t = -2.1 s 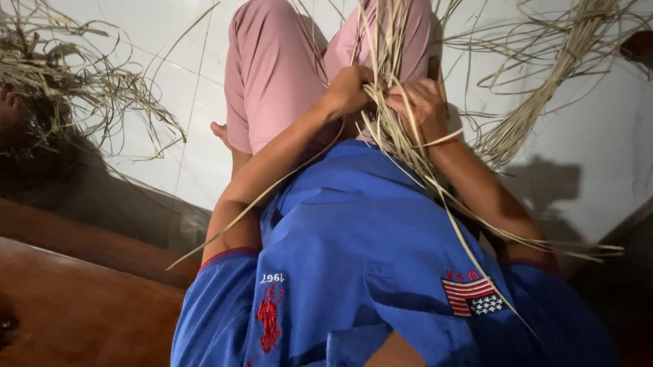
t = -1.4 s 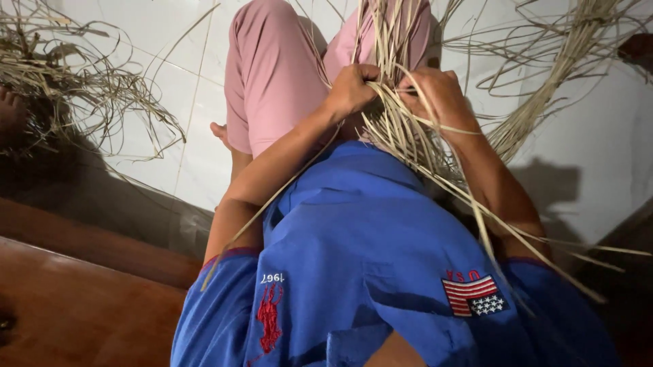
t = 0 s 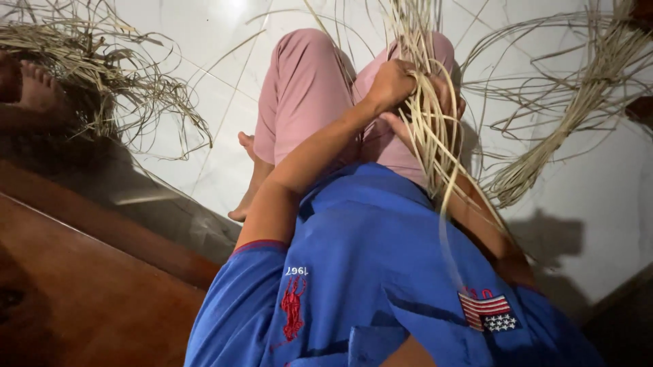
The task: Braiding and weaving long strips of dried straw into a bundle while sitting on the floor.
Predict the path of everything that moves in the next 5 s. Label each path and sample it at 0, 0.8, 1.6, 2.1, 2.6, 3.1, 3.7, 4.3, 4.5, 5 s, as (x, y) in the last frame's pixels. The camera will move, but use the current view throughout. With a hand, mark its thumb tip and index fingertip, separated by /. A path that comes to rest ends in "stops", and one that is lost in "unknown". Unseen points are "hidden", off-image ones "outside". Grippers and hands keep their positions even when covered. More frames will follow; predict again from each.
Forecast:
partly woven straw bundle: (422, 87) (420, 84) (423, 98) (413, 99) (416, 97) (416, 92) stops
long dried straw strip: hidden hidden hidden hidden hidden hidden hidden (492, 109) (498, 102) (466, 108)
left hand: (418, 84)/(422, 76) (404, 74)/(411, 79) (428, 85)/(427, 77) (387, 23)/(382, 21) (395, 96)/(394, 99) (387, 87)/(385, 89) (355, 77)/(359, 67) (346, 76)/(353, 70) (346, 66)/(350, 60) (436, 111)/(444, 102)
right hand: (381, 119)/(417, 79) (398, 96)/(403, 94) (404, 131)/(425, 96) (406, 121)/(417, 97) (410, 137)/(425, 110) (572, 154)/(572, 157) (464, 83)/(463, 85) (486, 111)/(490, 113) (494, 109)/(501, 103) (496, 109)/(498, 108)

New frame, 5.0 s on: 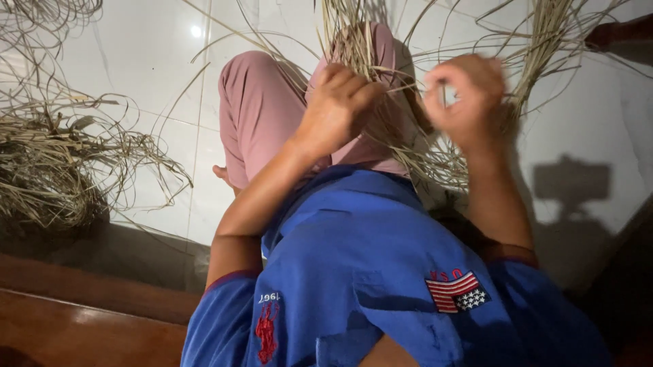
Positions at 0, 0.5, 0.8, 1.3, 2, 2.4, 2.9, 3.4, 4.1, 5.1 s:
partly woven straw bundle: (359, 69) (359, 69) (359, 69) (359, 69) (359, 69) (359, 69) (359, 69) (359, 69) (359, 69) (358, 88)
long dried straw strip: (406, 87) (423, 59) (367, 86) (362, 90) (359, 50) (297, 82) (418, 65) (382, 39) (291, 85) (387, 63)
left hand: (375, 97)/(380, 87) (244, 76)/(255, 59) (334, 92)/(346, 84) (353, 99)/(356, 72) (235, 113)/(249, 120) outside (336, 51)/(351, 42) (270, 82)/(280, 68) (158, 99)/(137, 74) (341, 87)/(339, 93)
right hand: (439, 79)/(438, 78) (629, 41)/(647, 26) (396, 80)/(393, 52) (368, 96)/(363, 90) (462, 22)/(461, 18) (605, 37)/(602, 26) outside outside (457, 34)/(453, 45) (426, 38)/(430, 41)

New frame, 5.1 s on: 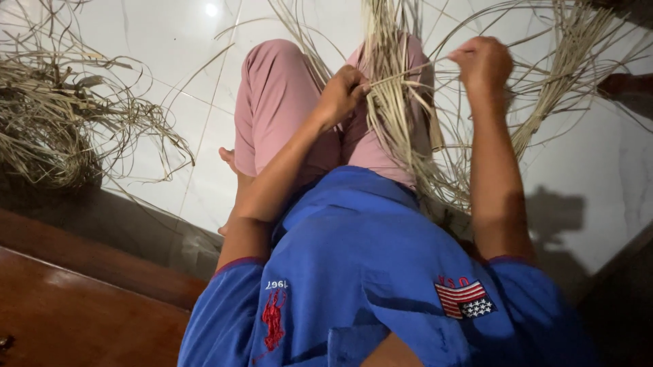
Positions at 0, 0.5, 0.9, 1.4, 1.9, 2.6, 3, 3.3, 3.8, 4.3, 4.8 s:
long dried straw strip: (413, 70) (390, 80) hidden hidden hidden hidden hidden hidden hidden hidden hidden
left hand: (366, 87)/(363, 93) (367, 89)/(367, 94) (368, 91)/(371, 89) (371, 90)/(370, 93) (367, 89)/(369, 92) (370, 87)/(372, 91) (372, 92)/(377, 90) (371, 90)/(377, 85) (376, 91)/(378, 87) (367, 100)/(380, 89) (381, 94)/(384, 90)
right hand: (453, 53)/(456, 57) (410, 98)/(408, 82) (381, 75)/(378, 78) (379, 80)/(377, 86) (384, 80)/(381, 86) (387, 84)/(381, 88) (383, 78)/(387, 75) (389, 80)/(385, 78) (387, 94)/(388, 91) (393, 90)/(391, 96) (396, 94)/(393, 99)

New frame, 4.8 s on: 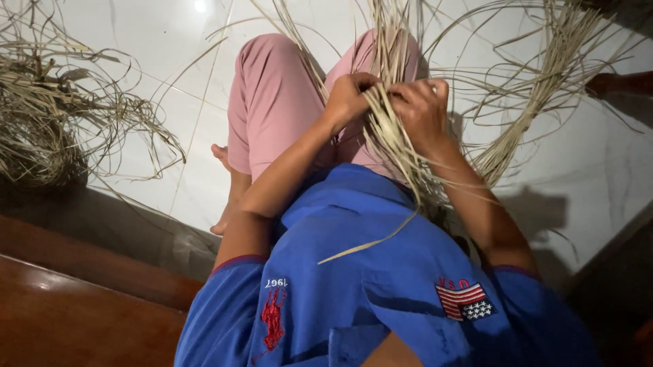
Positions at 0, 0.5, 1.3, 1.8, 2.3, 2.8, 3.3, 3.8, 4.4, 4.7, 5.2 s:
long dried straw strip: hidden hidden hidden hidden hidden hidden hidden hidden hidden (443, 67) (392, 88)
left hand: (378, 95)/(381, 90) (383, 92)/(382, 87) (389, 92)/(391, 88) (386, 96)/(385, 89) (379, 87)/(389, 86) (349, 28)/(350, 21) (365, 100)/(364, 106) (355, 97)/(354, 102) (304, 87)/(305, 80) (306, 80)/(305, 77) (378, 97)/(382, 80)
right hand: (393, 95)/(390, 99) (388, 95)/(392, 94) (403, 105)/(407, 107) (380, 118)/(385, 121) (368, 112)/(371, 105) (380, 116)/(395, 124) (372, 134)/(384, 138) (504, 212)/(513, 204) (435, 78)/(440, 78) (439, 71)/(441, 74) (414, 86)/(407, 91)

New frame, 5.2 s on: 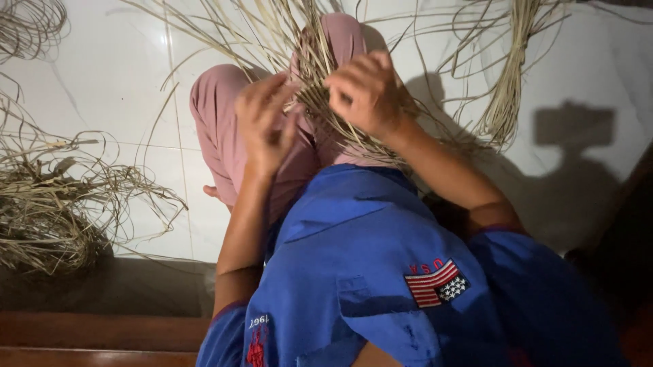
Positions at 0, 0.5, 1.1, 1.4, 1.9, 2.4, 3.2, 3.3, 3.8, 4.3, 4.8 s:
long dried straw strip: (318, 84) (315, 98) (252, 91) (275, 81) (347, 192) (331, 192) (230, 116) (268, 167) (217, 126) (289, 107) (352, 91)
left hand: (300, 101)/(294, 85) (290, 96)/(289, 87) (86, 114)/(96, 107) outside (150, 93)/(156, 82) (278, 81)/(284, 84) (152, 155)/(150, 148) (156, 123)/(119, 113) (289, 111)/(287, 103) (257, 99)/(260, 95) (200, 102)/(199, 99)
right hand: (340, 73)/(333, 81) (346, 93)/(339, 99) (417, 65)/(406, 71) outside outside (340, 42)/(341, 36) (390, 3)/(375, 8) (321, 83)/(311, 86) (302, 106)/(301, 107) (306, 119)/(306, 124) (481, 19)/(476, 37)

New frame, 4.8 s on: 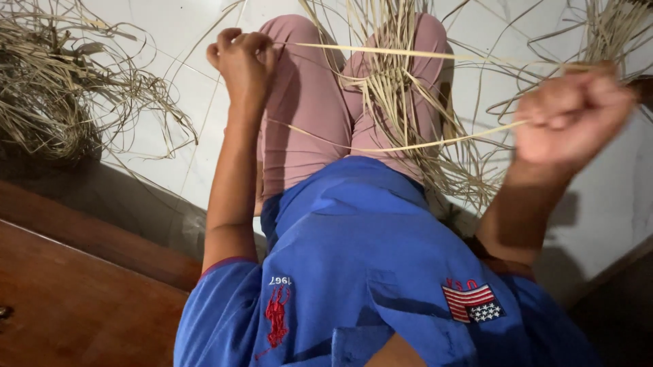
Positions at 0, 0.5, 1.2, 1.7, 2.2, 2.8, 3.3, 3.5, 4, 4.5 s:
long dried straw strip: (449, 102) (451, 94) (366, 73) (380, 73) (395, 70) (374, 73) stops
left hand: (271, 46)/(271, 42) (265, 58)/(267, 63) (351, 78)/(354, 73) (369, 76)/(368, 78) (363, 80)/(363, 80) (366, 81)/(370, 74) (371, 80)/(373, 79) (372, 80)/(375, 76) (381, 83)/(380, 90) (375, 77)/(379, 77)

